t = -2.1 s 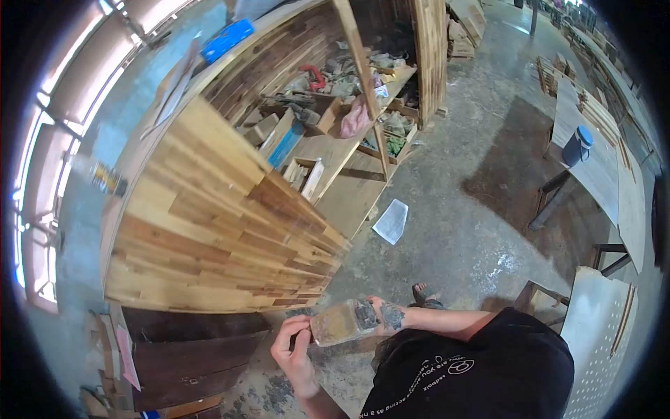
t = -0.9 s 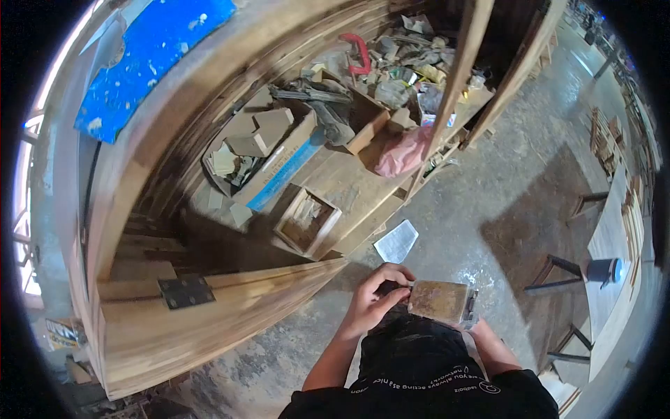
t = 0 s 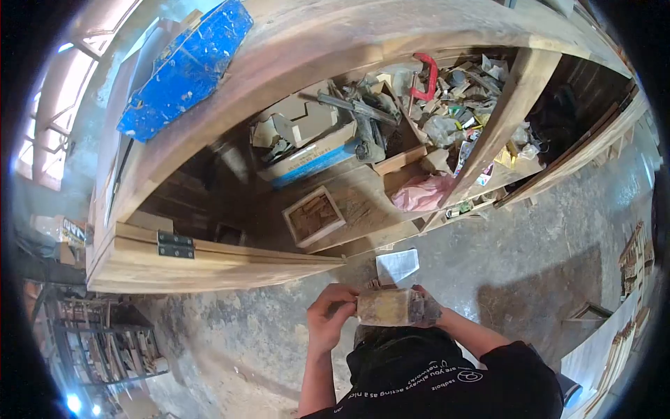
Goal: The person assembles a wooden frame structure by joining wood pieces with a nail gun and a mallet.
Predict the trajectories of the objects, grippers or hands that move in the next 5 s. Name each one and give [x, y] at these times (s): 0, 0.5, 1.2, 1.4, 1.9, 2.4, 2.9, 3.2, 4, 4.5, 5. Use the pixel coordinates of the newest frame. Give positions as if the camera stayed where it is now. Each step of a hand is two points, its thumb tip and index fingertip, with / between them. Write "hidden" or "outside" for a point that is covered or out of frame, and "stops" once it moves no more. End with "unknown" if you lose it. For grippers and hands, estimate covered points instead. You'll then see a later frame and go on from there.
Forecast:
worn yellow pneumatic nail gun: [389, 308] [413, 322] [425, 321] [403, 329] [302, 385] outside [177, 406] [157, 399] [124, 358] [116, 345] [113, 358]
left hand: [354, 308]/[352, 300] [385, 325]/[384, 320] [404, 323]/[409, 314] [382, 336]/[380, 330] [272, 402]/[268, 399] outside [176, 416]/[173, 415] [156, 408]/[154, 407] [121, 363]/[120, 362] [111, 350]/[111, 349] [112, 364]/[112, 363]
right hand: [394, 322]/[389, 300] [420, 330]/[410, 312] [432, 329]/[423, 313] [414, 333]/[405, 317] [321, 388]/[314, 379] outside/[237, 418] [183, 408]/[185, 405] [162, 400]/[164, 398] [129, 360]/[130, 358] [121, 347]/[122, 346] [118, 360]/[118, 361]

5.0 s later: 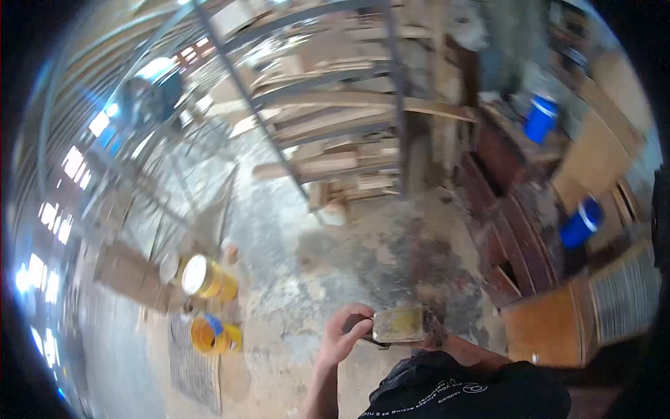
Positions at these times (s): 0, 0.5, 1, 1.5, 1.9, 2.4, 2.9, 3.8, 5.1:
worn yellow pneumatic nail gun: [401, 325] [273, 232] [197, 210] [185, 171] [190, 148] [193, 124] [215, 102] [239, 70] [268, 47]
left hand: [367, 322]/[369, 317] [244, 236]/[245, 233] [179, 213]/[180, 212] [171, 171]/[172, 170] [178, 145]/[179, 143] [187, 122]/[188, 122] [211, 100]/[212, 99] [235, 69]/[235, 69] [263, 46]/[264, 46]
right hand: [393, 345]/[385, 325] [287, 253]/[278, 246] [208, 222]/[204, 219] [187, 187]/[186, 184] [190, 161]/[191, 156] [192, 131]/[194, 126] [213, 108]/[216, 105] [237, 74]/[239, 73] [265, 48]/[266, 48]

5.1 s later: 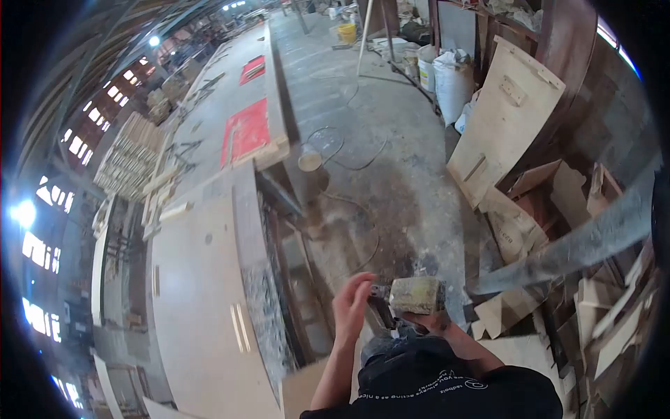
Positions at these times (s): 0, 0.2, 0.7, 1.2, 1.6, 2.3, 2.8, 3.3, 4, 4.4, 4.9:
worn yellow pneumatic nail gun: [415, 295] [384, 182] [319, 77] [313, 40] [304, 30] [291, 17] [287, 13] [285, 10] [280, 8] [278, 8] [274, 7]
left hand: [367, 286]/[370, 278] [356, 189]/[350, 185] [323, 80]/[324, 81] [316, 49]/[315, 50] [306, 35]/[305, 36] [293, 19]/[292, 20] [287, 14]/[287, 14] [285, 10]/[285, 10] [280, 8]/[280, 8] [278, 8]/[278, 8] [273, 7]/[274, 8]
right hand: [402, 317]/[401, 297] [372, 201]/[378, 183] [337, 64]/[337, 63] [321, 29]/[320, 29] [309, 23]/[309, 24] [296, 13]/[295, 14] [290, 10]/[290, 11] [288, 8]/[288, 9] [283, 6]/[283, 7] [280, 7]/[280, 7] [276, 5]/[276, 5]

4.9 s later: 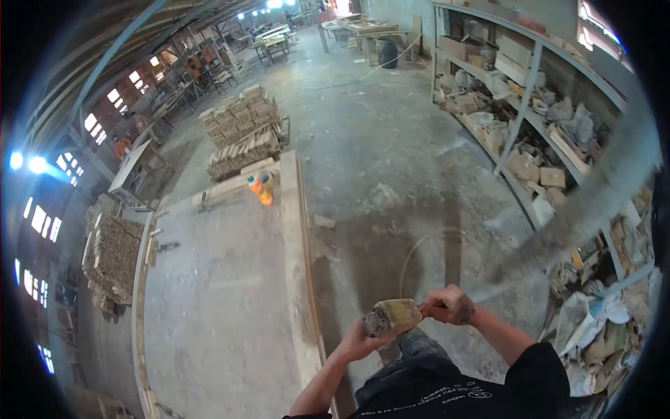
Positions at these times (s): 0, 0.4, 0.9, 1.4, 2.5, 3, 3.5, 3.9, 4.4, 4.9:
worn yellow pneumatic nail gun: [394, 316] [362, 154] [319, 79] [309, 56] [271, 43] [248, 45] [230, 54] [211, 66] [190, 82] [166, 98]
left hand: [391, 339]/[391, 320] [362, 161]/[360, 159] [320, 80]/[321, 82] [310, 58]/[310, 59] [274, 45]/[273, 46] [250, 46]/[250, 49] [233, 56]/[231, 57] [213, 67]/[212, 69] [193, 82]/[191, 84] [168, 97]/[167, 99]
right hand: [427, 311]/[425, 312] [376, 145]/[375, 147] [328, 73]/[326, 73] [313, 52]/[313, 51] [275, 38]/[274, 38] [251, 41]/[250, 41] [231, 51]/[230, 51] [211, 63]/[211, 62] [190, 79]/[189, 79] [167, 96]/[166, 95]

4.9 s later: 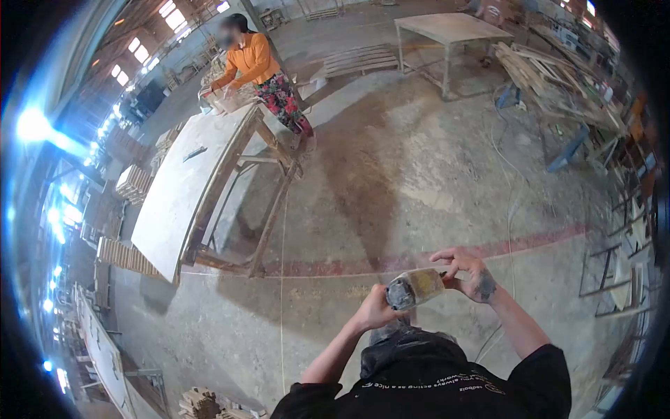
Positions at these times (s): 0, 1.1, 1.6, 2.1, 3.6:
worn yellow pneumatic nail gun: [415, 288] [381, 23] [398, 8] [437, 4] [512, 20]
plywood-topped work table: [452, 27] [452, 27] [452, 27] [452, 27] [488, 15]
left hand: [407, 313]/[407, 296] [379, 28]/[379, 28] [397, 10]/[397, 10] [429, 3]/outside [463, 21]/[466, 23]
right hand: [442, 287]/[449, 280] [390, 22]/[390, 19] [405, 8]/[406, 10] [432, 2]/[435, 4] [511, 19]/[510, 20]

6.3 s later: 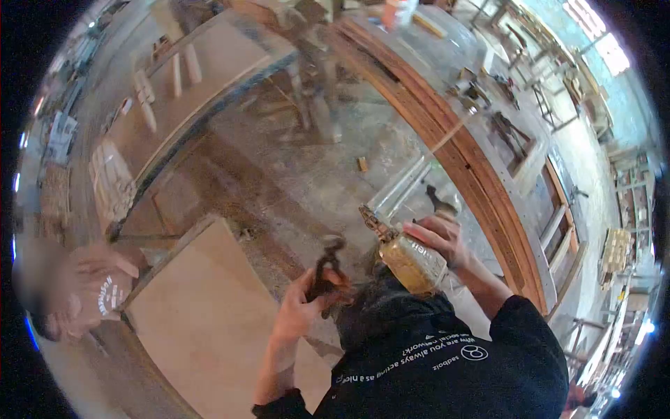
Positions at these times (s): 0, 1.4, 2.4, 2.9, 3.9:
worn yellow pneumatic nail gun: [410, 255] [490, 201] [486, 209] [484, 210] [480, 208]
dark metal pincers: [327, 272] [433, 187] [450, 205] [447, 209] [447, 203]
left hand: [333, 296]/[337, 280] [448, 210]/[444, 198] [453, 215]/[448, 222] [449, 216]/[441, 219] [453, 207]/[442, 222]
right hand: [415, 249]/[404, 226] [492, 202]/[489, 182] [488, 209]/[485, 192] [486, 210]/[482, 193] [483, 207]/[475, 190]

